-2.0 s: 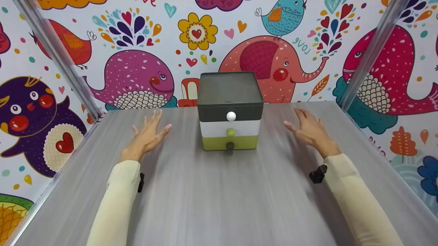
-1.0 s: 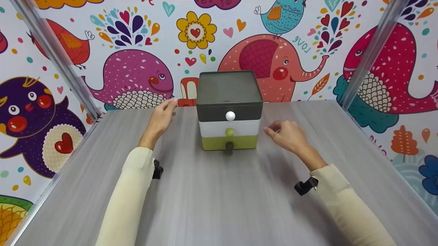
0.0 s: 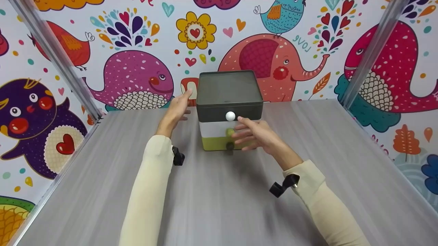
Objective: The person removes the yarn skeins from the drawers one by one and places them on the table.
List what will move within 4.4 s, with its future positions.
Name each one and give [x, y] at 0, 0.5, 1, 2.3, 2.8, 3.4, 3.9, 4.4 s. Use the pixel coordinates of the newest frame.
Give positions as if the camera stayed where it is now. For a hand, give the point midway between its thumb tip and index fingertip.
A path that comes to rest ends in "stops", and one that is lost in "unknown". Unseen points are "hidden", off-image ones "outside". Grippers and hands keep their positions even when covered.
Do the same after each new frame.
dark gray drawer with white knob: [231, 113] [231, 113] [230, 113] [232, 116] [232, 120] [233, 124] [234, 128] [234, 130]
left hand: [190, 94] [194, 92] [202, 98] [200, 97] [202, 99] [204, 102] stops
right hand: [236, 126] [231, 122] [227, 120] [228, 124] [228, 130] [230, 135] [231, 140] [231, 145]

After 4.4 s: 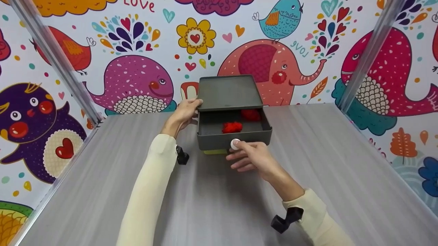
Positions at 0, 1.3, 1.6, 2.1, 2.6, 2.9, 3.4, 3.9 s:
round red yarn skein: [250, 115] [250, 115] [250, 115] [250, 115] [250, 115] [250, 115] [252, 123] [253, 124]
right hand: [231, 149] [234, 167] [234, 171] [241, 177] [253, 140] [248, 127] stops

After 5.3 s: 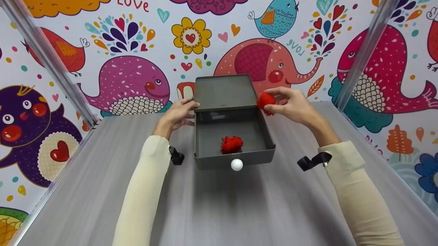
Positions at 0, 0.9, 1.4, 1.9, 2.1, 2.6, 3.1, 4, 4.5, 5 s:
round red yarn skein: [266, 103] [289, 117] [287, 130] [281, 140] [280, 140] stops
right hand: [265, 103] [287, 116] [286, 130] [279, 141] [279, 140] [280, 138] [281, 125] [265, 112] [251, 118] [237, 138]

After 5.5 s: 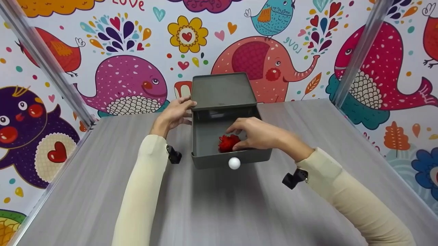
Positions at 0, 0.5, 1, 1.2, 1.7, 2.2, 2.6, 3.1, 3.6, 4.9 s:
frayed red yarn skein: [229, 143] [229, 143] [230, 143] [230, 140] [235, 124] [258, 110] [276, 106] [284, 113] [289, 122] [290, 136]
right hand: [230, 145] [230, 147] [229, 146] [230, 142] [236, 128] [258, 113] [276, 109] [283, 117] [289, 126] [291, 137]

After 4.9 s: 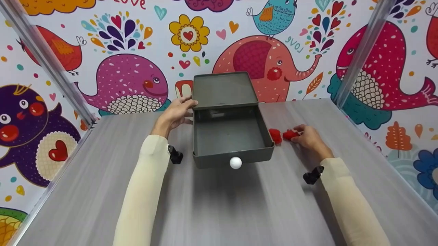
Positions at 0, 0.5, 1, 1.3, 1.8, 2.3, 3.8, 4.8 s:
dark gray drawer with white knob: [232, 138] [232, 138] [232, 138] [232, 138] [232, 138] [232, 138] [231, 134] [228, 124]
right hand: [293, 137] [292, 131] [287, 129] [285, 132] [278, 143] [256, 162] [230, 159] [225, 135]

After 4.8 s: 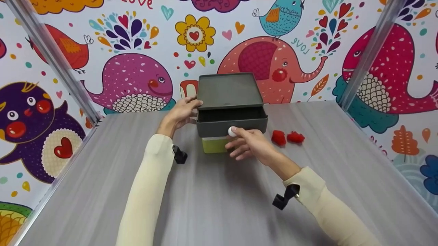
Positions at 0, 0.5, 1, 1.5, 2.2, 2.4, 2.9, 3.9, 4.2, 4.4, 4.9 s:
dark gray drawer with white knob: [232, 124] [231, 121] [231, 118] stops
white drawer with green knob: [218, 138] [218, 138] [218, 138] [218, 138] [218, 138] [218, 138] [218, 138] [230, 131] stops
right hand: [229, 136] [229, 131] [229, 127] [228, 124] [228, 124] [231, 127] [234, 135] [228, 139] stops

